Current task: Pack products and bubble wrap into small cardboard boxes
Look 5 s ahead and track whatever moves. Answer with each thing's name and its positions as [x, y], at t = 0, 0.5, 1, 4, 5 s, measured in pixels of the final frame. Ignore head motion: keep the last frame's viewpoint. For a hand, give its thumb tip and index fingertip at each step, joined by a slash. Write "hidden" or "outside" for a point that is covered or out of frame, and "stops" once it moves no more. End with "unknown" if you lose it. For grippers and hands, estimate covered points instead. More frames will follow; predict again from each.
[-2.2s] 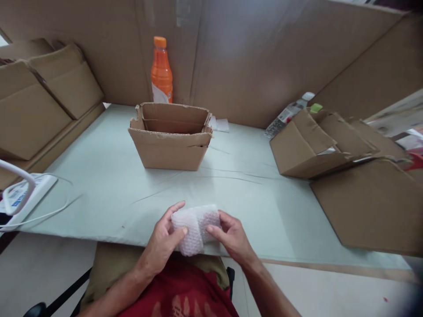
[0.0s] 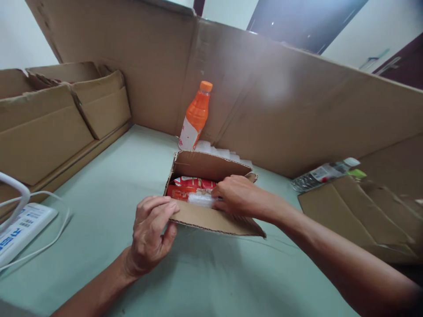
small cardboard box of red and orange packets: [211, 195] [205, 195] [240, 238] [374, 294] [374, 294]
small cardboard box of red snack packets: [36, 132] [36, 132] hidden [127, 173] [189, 188]
left hand: [169, 217]/[178, 203] [158, 215]/[144, 188] [208, 241]/[197, 214] [99, 178]/[118, 169] [176, 214]/[164, 196]
right hand: [215, 202]/[221, 207] [267, 226]/[262, 215] [278, 315]/[285, 287] [211, 281]/[204, 269] [232, 227]/[224, 207]

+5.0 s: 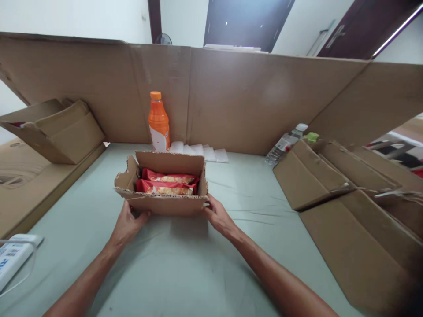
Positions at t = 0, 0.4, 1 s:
right hand: [202, 209]/[195, 194] [198, 164]/[194, 164] [223, 158]/[222, 163]

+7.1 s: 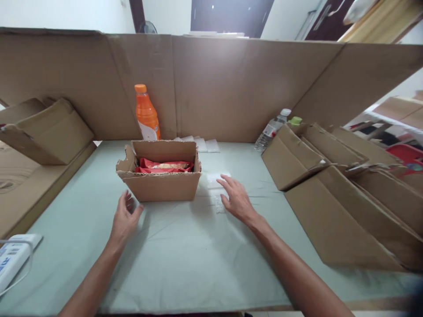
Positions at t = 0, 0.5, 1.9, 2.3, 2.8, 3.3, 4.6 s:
bubble wrap sheet: [218, 189] [220, 192] [185, 272] [199, 238] [200, 236] [206, 246] [196, 262]
left hand: [143, 202]/[131, 191] [176, 243]/[181, 229] [173, 282]/[179, 266] [161, 269]/[163, 243] [181, 267]/[195, 258] [189, 256]/[195, 242] [180, 261]/[177, 231]
right hand: [221, 194]/[212, 181] [224, 186]/[217, 179] [218, 246]/[206, 228] [210, 262]/[206, 249] [211, 276]/[208, 255] [211, 283]/[205, 266] [206, 265]/[204, 258]

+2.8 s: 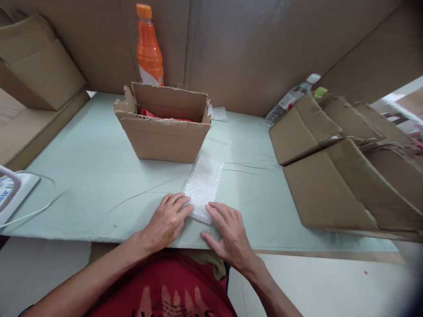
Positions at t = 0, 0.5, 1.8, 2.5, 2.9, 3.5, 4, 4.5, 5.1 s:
small cardboard box of red snack packets: [165, 125] [165, 125] [165, 125] [160, 152] [158, 156] [154, 151] [178, 148] [265, 143] [278, 133]
bubble wrap sheet: [203, 189] [208, 198] [197, 209] [233, 120] [152, 165] [163, 164] hidden hidden hidden
left hand: [181, 215]/[194, 210] [189, 207]/[195, 197] [181, 207]/[181, 182] [134, 178]/[154, 172] [115, 199]/[134, 198] [99, 198]/[73, 175] [154, 169]/[145, 151] [232, 141]/[222, 127] [259, 178]/[266, 166]
right hand: [208, 223]/[207, 207] [208, 227]/[204, 215] [206, 213]/[203, 209] [247, 133]/[250, 119] [171, 157]/[172, 165] [237, 131]/[234, 128] [204, 169]/[207, 165] [263, 179]/[277, 166] [269, 174]/[270, 165]

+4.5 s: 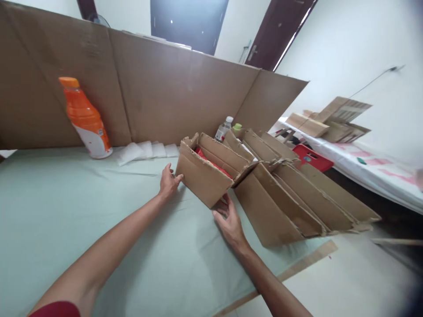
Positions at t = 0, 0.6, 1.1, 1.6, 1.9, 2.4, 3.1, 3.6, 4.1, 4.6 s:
small cardboard box of red snack packets: [211, 170] [217, 158] stops
small cardboard box with blue snack packet: outside outside outside outside outside outside [84, 178] [86, 189] [88, 187] [88, 184]
bubble wrap sheet: [131, 153] [131, 153] [131, 153] [131, 153] [131, 153] [131, 153] [131, 153] [138, 148] [135, 145] [169, 162]
left hand: [182, 175]/[172, 163] [213, 206]/[216, 192] [161, 256]/[168, 248] [53, 206]/[55, 198] [59, 204]/[56, 197] outside [49, 200]/[49, 186] [60, 218]/[49, 210] [61, 218]/[47, 207] [61, 219]/[46, 209]
right hand: [214, 209]/[223, 192] [220, 199]/[220, 190] unknown

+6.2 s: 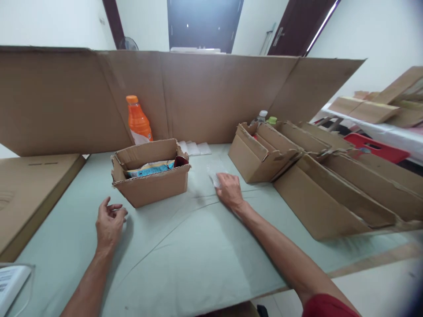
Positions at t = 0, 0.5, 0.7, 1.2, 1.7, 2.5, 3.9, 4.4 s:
bubble wrap sheet: [215, 179] [191, 225] [193, 230] [191, 224] [195, 240] [198, 253] [164, 174] [161, 170]
left hand: [124, 208]/[108, 196] [190, 263]/[189, 230] [185, 257]/[186, 231] [179, 245]/[177, 222] [186, 255]/[185, 234] [185, 262]/[179, 233] [123, 210]/[104, 195] unknown
right hand: [217, 188]/[214, 177] [205, 258]/[194, 251] [214, 249]/[204, 236] [208, 247]/[200, 238] [213, 252]/[206, 243] [202, 262]/[195, 243] [159, 163]/[156, 165] unknown

